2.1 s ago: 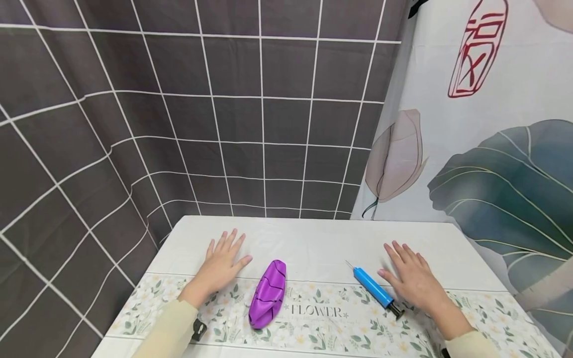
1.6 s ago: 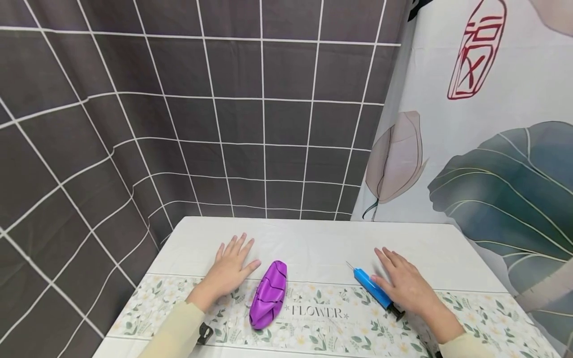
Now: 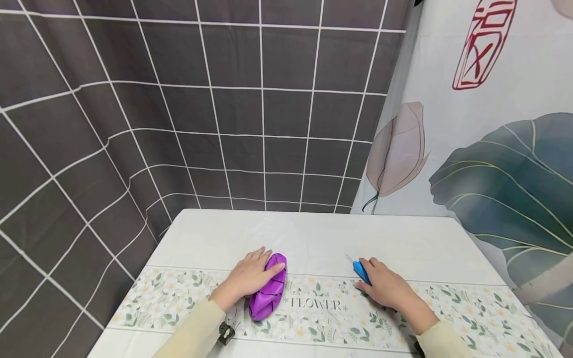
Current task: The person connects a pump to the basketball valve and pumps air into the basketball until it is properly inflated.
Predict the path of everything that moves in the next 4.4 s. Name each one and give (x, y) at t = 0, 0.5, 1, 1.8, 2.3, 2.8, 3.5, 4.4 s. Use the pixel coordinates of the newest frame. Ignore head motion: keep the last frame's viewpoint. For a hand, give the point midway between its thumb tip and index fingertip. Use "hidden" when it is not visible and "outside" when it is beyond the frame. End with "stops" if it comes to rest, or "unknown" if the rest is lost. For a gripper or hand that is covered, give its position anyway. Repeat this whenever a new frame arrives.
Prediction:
purple basketball: (269, 288) (269, 289) (271, 288) (269, 282) (274, 272) (271, 272) (271, 274) (276, 277)
blue hand pump: (366, 276) (364, 276) (359, 275) (344, 274) (336, 273) (334, 273) (330, 272) (338, 264)
left hand: (280, 259) (282, 267) (287, 266) (289, 261) (289, 272) (292, 277) stops
right hand: (363, 274) (365, 274) (360, 274) (343, 272) (336, 272) (331, 269) (329, 270) (336, 266)

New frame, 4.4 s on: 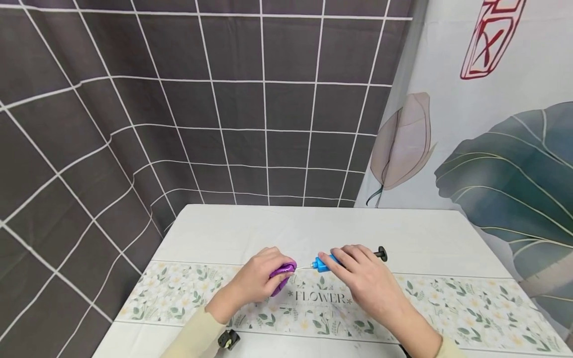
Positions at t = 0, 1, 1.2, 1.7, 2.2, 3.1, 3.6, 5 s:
purple basketball: (280, 272) (283, 270) (282, 272) (283, 272) (272, 266) (270, 269) (266, 271) (259, 270)
blue hand pump: (343, 261) (342, 263) (341, 263) (343, 261) (339, 263) (332, 269) (329, 271) (322, 265)
right hand: (340, 262) (333, 264) (334, 264) (337, 263) (331, 264) (326, 272) (323, 273) (334, 263)

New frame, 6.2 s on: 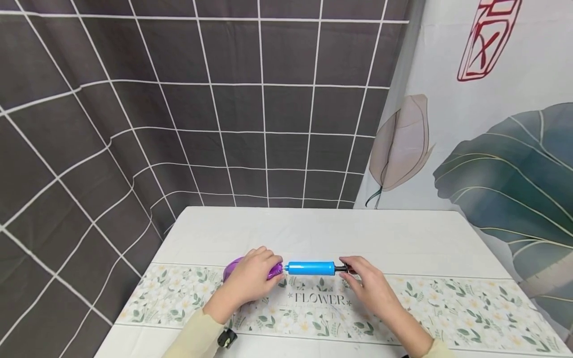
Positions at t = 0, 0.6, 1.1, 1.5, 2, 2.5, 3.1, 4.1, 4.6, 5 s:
left hand: (287, 271) (290, 275) (312, 273) (326, 274) (327, 275) (322, 277) (320, 275) (321, 277) (321, 272) (320, 272)
right hand: (345, 268) (343, 271) (344, 271) (344, 271) (344, 271) (354, 271) (384, 265) (344, 271) (379, 267) (374, 266)

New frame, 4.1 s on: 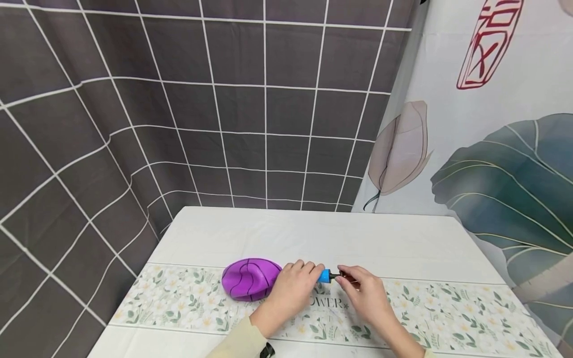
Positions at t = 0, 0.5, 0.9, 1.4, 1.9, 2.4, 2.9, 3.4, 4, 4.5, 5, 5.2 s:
right hand: (342, 274) (377, 270) (372, 269) (339, 274) (375, 271) (363, 272) (337, 275) (373, 274) (354, 272) (340, 275) (375, 272) (373, 272)

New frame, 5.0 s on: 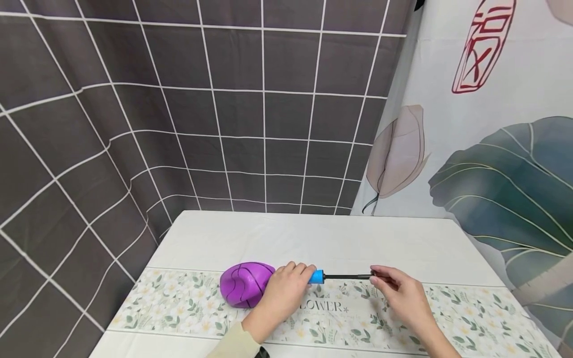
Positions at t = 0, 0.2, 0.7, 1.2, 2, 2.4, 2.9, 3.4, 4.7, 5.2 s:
right hand: (374, 274) (372, 274) (341, 279) (356, 277) (354, 277) (337, 281) (373, 279) (350, 280) (365, 277) (334, 279)

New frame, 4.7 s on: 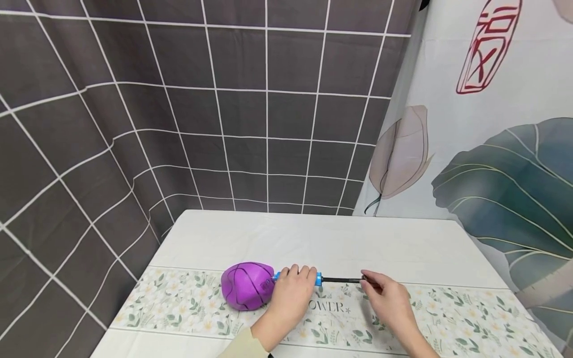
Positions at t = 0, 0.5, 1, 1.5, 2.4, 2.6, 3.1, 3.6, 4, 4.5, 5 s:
right hand: (367, 278) (336, 280) (363, 280) (372, 278) (350, 280) (367, 280) (367, 279) (335, 281) (344, 284) (376, 282) (352, 280)

